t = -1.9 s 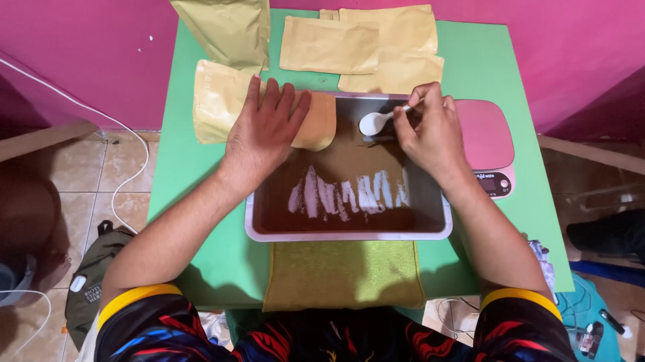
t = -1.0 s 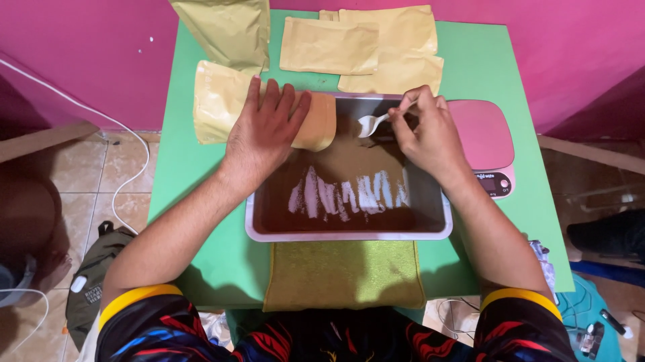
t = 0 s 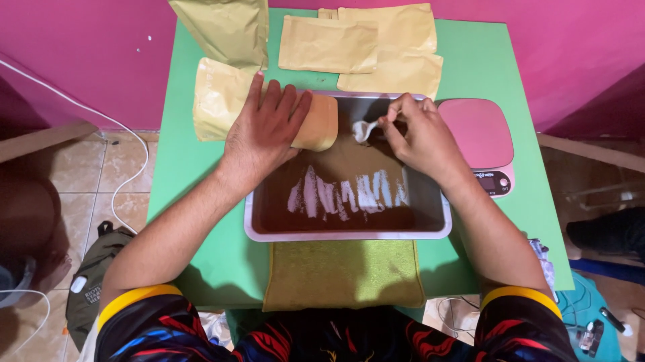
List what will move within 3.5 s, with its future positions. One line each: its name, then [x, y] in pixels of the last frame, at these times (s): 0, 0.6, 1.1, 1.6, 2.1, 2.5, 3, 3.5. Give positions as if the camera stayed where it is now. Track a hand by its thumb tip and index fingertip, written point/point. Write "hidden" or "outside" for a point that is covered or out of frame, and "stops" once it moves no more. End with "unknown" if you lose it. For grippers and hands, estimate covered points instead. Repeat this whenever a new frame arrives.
white plastic spoon: [372, 126] [373, 117] [378, 127] [379, 121] [384, 118] [384, 123] [384, 120] [375, 126]
right hand: [384, 126]/[393, 117] [390, 117]/[402, 114] [388, 125]/[397, 118] [394, 122]/[406, 115] [398, 116]/[410, 112] [395, 118]/[406, 110] [398, 114]/[410, 109] [387, 126]/[396, 118]

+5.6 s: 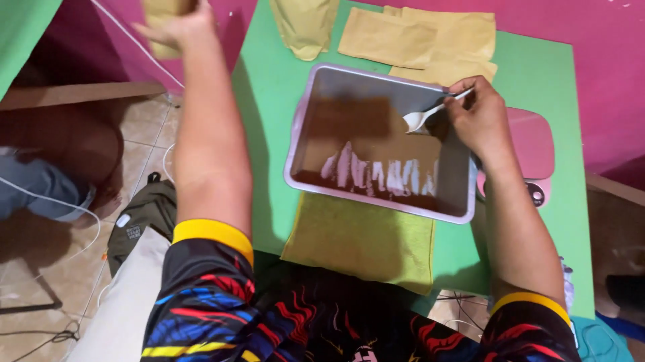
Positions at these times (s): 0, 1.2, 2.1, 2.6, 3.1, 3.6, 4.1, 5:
white plastic spoon: [431, 112] [448, 116] [427, 108] stops
open yellow foil-lined pouch: [167, 18] [238, 48] [226, 58] [230, 52] [234, 46] [224, 52] [208, 102] [214, 106]
left hand: [142, 35]/[158, 21] [195, 37]/[233, 6] [173, 32]/[233, 11] unknown
right hand: [450, 100]/[454, 93] [448, 101]/[450, 105] [433, 103]/[436, 97] [441, 98]/[440, 93] [437, 102]/[436, 95] stops

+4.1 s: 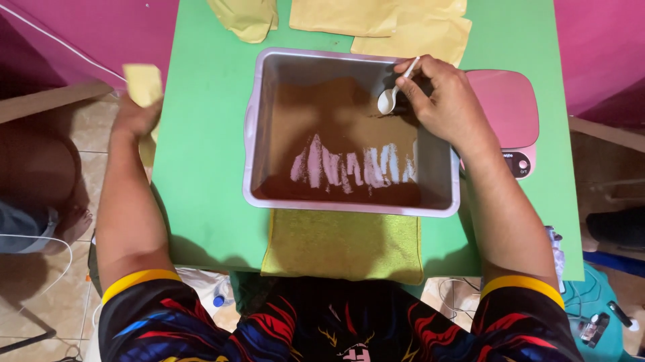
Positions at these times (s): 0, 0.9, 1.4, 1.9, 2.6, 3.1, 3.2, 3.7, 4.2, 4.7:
white plastic spoon: [396, 88] [398, 86] [401, 88] [399, 85] [377, 96] [379, 87] [401, 82] [385, 87] [379, 96] [383, 86]
open yellow foil-lined pouch: [144, 106] [151, 110] [116, 125] [104, 61] [160, 30] stops
left hand: [173, 97]/[151, 94] [179, 128]/[146, 103] [141, 118]/[120, 116] [138, 66]/[70, 35] [213, 35]/outside [212, 36]/outside [209, 37]/outside [207, 47]/outside [206, 52]/outside [208, 55]/[169, 0]
right hand: [401, 80]/[399, 73] [401, 82]/[398, 73] [404, 84]/[402, 79] [404, 80]/[403, 76] [387, 92]/[386, 88] [393, 84]/[391, 83] [403, 81]/[402, 80] [391, 94]/[390, 91] [388, 95]/[386, 92] [388, 96]/[386, 94]

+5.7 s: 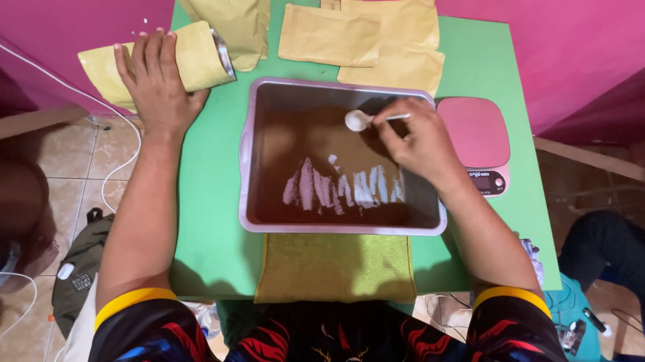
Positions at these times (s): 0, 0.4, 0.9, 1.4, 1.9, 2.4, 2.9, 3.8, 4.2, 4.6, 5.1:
white plastic spoon: [372, 120] [365, 146] [372, 142] [371, 140] [362, 145] [370, 132] [379, 147] [405, 121] [397, 121] [409, 117] [413, 121]
right hand: [374, 129]/[371, 130] [374, 141]/[370, 139] [379, 137]/[374, 137] [377, 140]/[372, 139] [374, 146]/[368, 144] [383, 139]/[376, 138] [387, 150]/[380, 146] [412, 120]/[407, 121] [397, 121]/[400, 117] [418, 112]/[423, 108] [445, 109]/[447, 110]

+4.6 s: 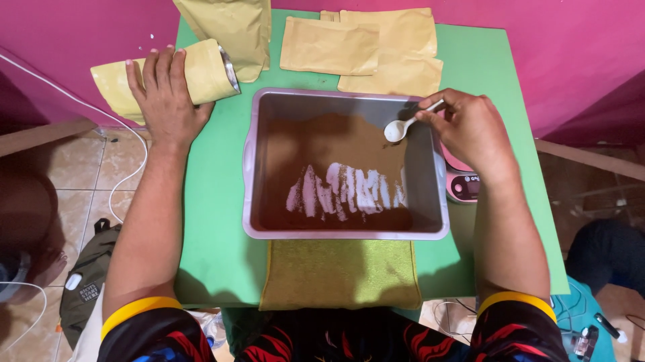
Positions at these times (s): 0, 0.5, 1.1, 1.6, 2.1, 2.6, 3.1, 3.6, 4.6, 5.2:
white plastic spoon: [409, 122] [413, 126] [391, 123] [390, 130] [403, 132] [397, 135] [385, 126] [396, 130] [395, 132] [391, 120]
right hand: [418, 116]/[423, 113] [445, 113]/[447, 114] [429, 117]/[427, 114] [423, 123]/[418, 123] [433, 125]/[431, 126] [430, 129]/[431, 133] [424, 120]/[422, 117] [426, 124]/[427, 120] [430, 122]/[424, 123] [434, 114]/[428, 117]

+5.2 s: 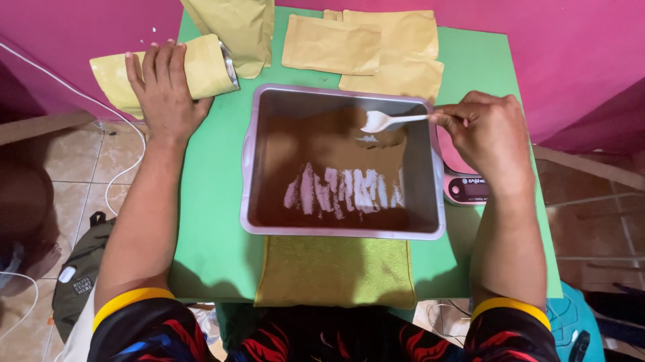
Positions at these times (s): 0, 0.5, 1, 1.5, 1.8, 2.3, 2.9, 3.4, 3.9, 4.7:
white plastic spoon: [391, 120] [385, 130] [391, 129] [387, 120] [386, 119] [390, 119] [378, 130] [372, 129] [382, 118] [382, 123]
right hand: [434, 116]/[429, 118] [422, 122]/[421, 118] [423, 121]/[428, 120] [431, 115]/[427, 114] [432, 114]/[432, 111] [433, 115]/[433, 114] [415, 123]/[409, 120] [402, 124]/[400, 123] [419, 115]/[422, 113] [394, 120]/[397, 112]

